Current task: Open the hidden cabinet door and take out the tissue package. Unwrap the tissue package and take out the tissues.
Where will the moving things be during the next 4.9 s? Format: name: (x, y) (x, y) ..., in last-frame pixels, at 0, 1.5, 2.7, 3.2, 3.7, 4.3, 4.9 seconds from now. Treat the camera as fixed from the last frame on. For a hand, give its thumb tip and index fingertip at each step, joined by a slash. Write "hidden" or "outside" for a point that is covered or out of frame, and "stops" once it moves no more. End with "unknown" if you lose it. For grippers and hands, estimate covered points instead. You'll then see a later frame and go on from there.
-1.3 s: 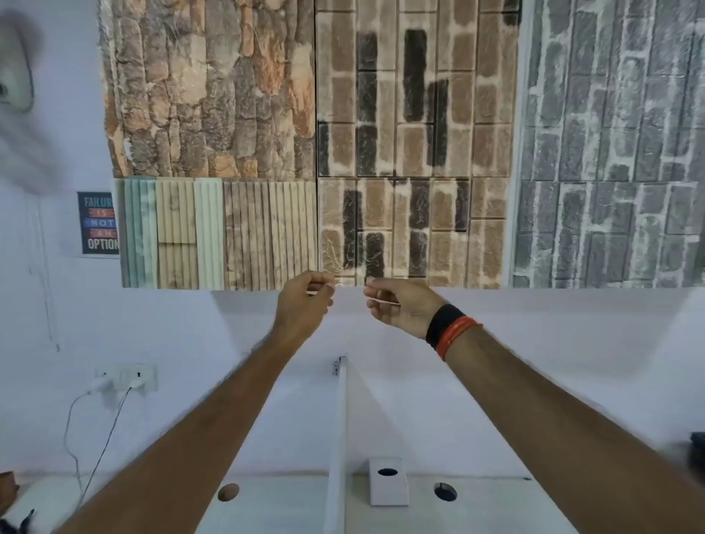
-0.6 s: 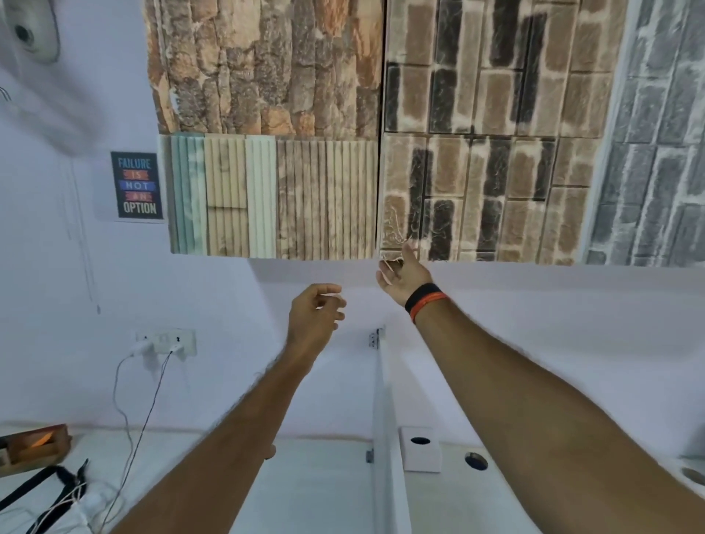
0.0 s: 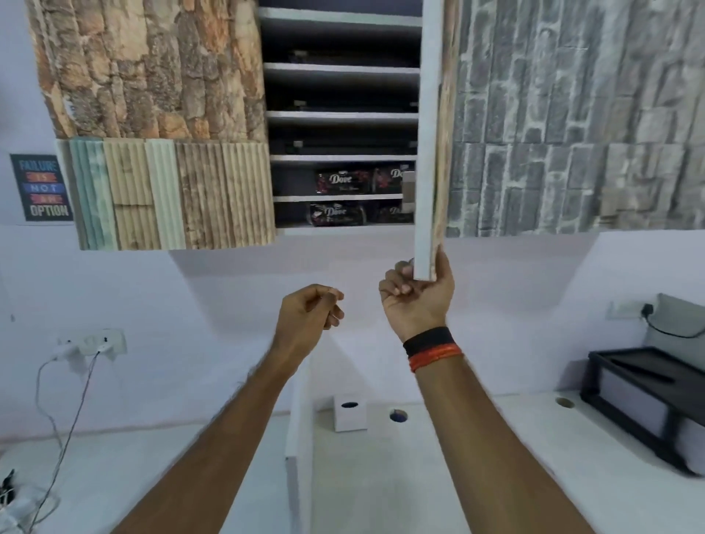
brown brick-patterned cabinet door: (436, 138) (471, 145) (471, 145) (471, 145) hidden hidden hidden
black and clear Dove tissue wrapper: (336, 214) (329, 212) (342, 287) (371, 337) (371, 422) (378, 519) (373, 529)
stack of white tissues: hidden hidden (355, 285) (385, 334) (428, 393) (411, 500) (400, 524)
left hand: (329, 297)/(340, 300) (321, 259)/(328, 263) (336, 297)/(334, 296) (368, 344)/(362, 340) (367, 428)/(361, 427) (393, 520)/(389, 533) (362, 505)/(360, 503)
right hand: (431, 248)/(410, 261) (349, 215)/(347, 211) (371, 280)/(365, 271) (386, 341)/(395, 336) (433, 390)/(427, 392) (415, 493)/(411, 502) (404, 518)/(423, 509)

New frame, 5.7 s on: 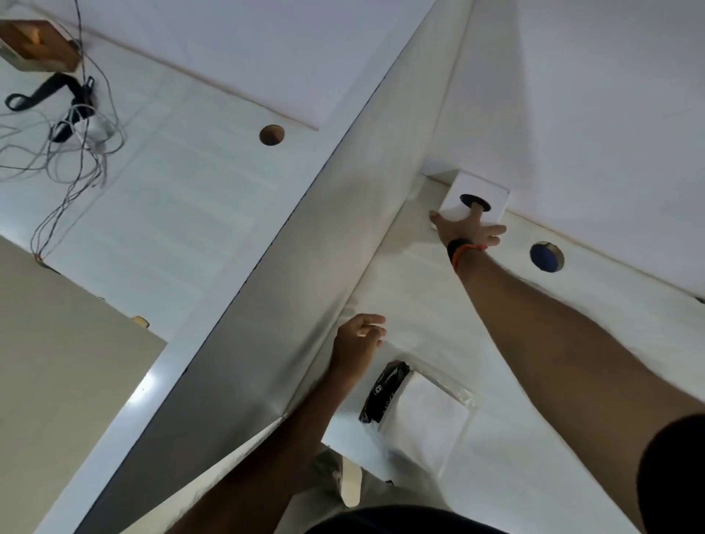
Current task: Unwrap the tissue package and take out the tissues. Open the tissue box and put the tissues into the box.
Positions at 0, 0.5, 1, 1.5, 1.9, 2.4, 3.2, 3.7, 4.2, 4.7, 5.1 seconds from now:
stack of white tissues: (426, 421) (426, 421) (426, 421) (426, 421) (426, 421) (426, 421) (426, 421) (423, 425) (436, 418) (467, 374) (505, 326)
white tissue box with oval slot: (475, 203) (429, 260) (445, 325) (459, 330) (502, 326) (535, 311) (530, 334) stops
grey square tissue box lid: hidden (405, 252) (419, 304) (418, 302) (424, 295) (432, 279) (420, 293) stops
left hand: (377, 332)/(387, 324) (387, 292)/(388, 291) (423, 309)/(428, 313) (422, 301)/(434, 310) (413, 284)/(432, 291) (417, 268)/(428, 280) (415, 357)/(396, 373) (416, 414)/(397, 395) (426, 407)/(425, 393) (461, 359)/(459, 348) (482, 303)/(486, 306)
right hand: (427, 214)/(461, 205) (428, 272)/(432, 268) (449, 331)/(436, 330) (455, 327)/(476, 326) (507, 316)/(520, 309) (541, 340)/(532, 327) (475, 395)/(475, 413) (439, 429)/(449, 445) (457, 424)/(466, 422) (490, 389)/(486, 377) (538, 349)/(537, 341)

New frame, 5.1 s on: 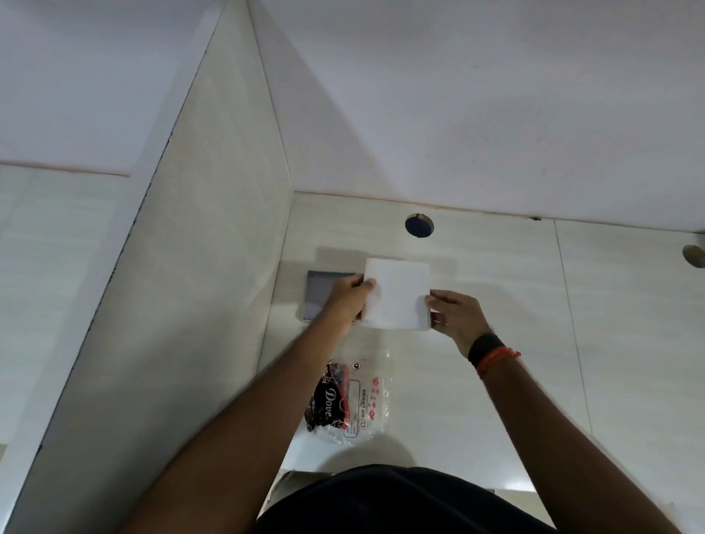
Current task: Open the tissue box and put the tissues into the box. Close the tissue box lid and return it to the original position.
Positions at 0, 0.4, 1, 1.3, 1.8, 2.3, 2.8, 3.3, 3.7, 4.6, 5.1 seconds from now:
stack of white tissues: (397, 294) (402, 282) (403, 279) (403, 278) (409, 280) (407, 279) (407, 279) (406, 281) (404, 284) (399, 280) (399, 280)
grey square tissue box lid: (323, 293) (323, 293) (323, 293) (323, 293) (323, 293) (323, 293) (323, 293) (323, 293) (323, 293) (331, 295) (351, 271)
left hand: (373, 283)/(378, 284) (368, 280)/(380, 285) (375, 275)/(373, 263) (380, 276)/(368, 266) (385, 295)/(392, 269) (371, 311)/(382, 283) (375, 294)/(384, 256) (379, 304)/(382, 261) (381, 307)/(380, 267) (327, 331)/(332, 326) (316, 267)/(318, 258)
right hand: (426, 302)/(424, 296) (430, 294)/(424, 288) (431, 290)/(428, 283) (430, 287)/(428, 282) (425, 297)/(416, 263) (426, 301)/(419, 262) (428, 304)/(420, 261) (423, 300)/(418, 268) (416, 303)/(416, 273) (391, 317)/(389, 319) (392, 287)/(398, 281)

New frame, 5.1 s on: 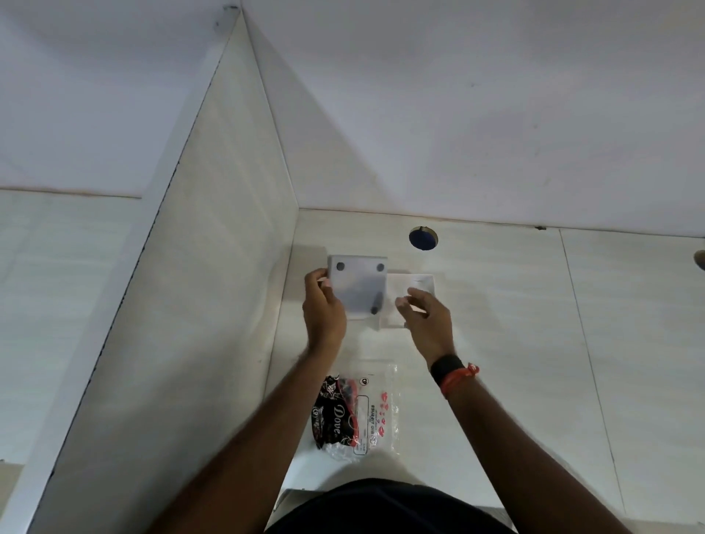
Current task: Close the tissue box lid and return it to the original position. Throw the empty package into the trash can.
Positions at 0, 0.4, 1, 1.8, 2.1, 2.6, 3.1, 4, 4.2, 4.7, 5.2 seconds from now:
black and clear Dove tissue wrapper: (354, 414) (354, 414) (354, 414) (354, 414) (354, 414) (354, 414) (354, 414) (350, 426) (349, 413) (339, 430) outside
white tissue box with oval slot: (408, 299) hidden hidden (407, 305) (386, 298) (370, 285) (362, 232) stops
grey square tissue box lid: (357, 286) (405, 298) (411, 296) (408, 299) (386, 314) hidden hidden hidden hidden hidden hidden
left hand: (322, 283)/(324, 274) (368, 299)/(377, 302) (378, 301)/(383, 298) (371, 302)/(378, 297) (366, 276)/(370, 298) (348, 298)/(342, 287) (323, 311)/(325, 304) (326, 414)/(307, 393) (319, 413)/(317, 404) (338, 413)/(325, 398) (360, 485)/(375, 517)
right hand: (399, 301)/(404, 294) (435, 294)/(431, 294) (439, 300)/(434, 300) (415, 313)/(421, 302) (412, 322)/(412, 282) (392, 295)/(388, 302) (373, 240)/(379, 246) (359, 374)/(356, 367) (380, 378)/(392, 361) (318, 469)/(379, 373) (386, 515)/(378, 498)

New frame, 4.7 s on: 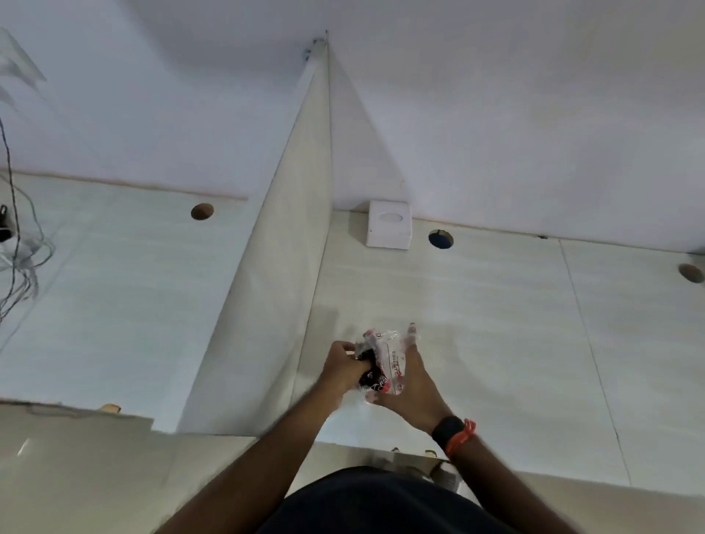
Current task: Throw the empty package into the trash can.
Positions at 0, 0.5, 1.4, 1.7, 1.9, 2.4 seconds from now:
black and clear Dove tissue wrapper: (381, 361) (422, 432) outside outside (484, 526) (477, 511)
left hand: (375, 362)/(361, 353) (402, 399)/(412, 432) outside outside outside outside
right hand: (363, 394)/(413, 322) (423, 424)/(416, 411) outside outside (479, 529)/outside outside

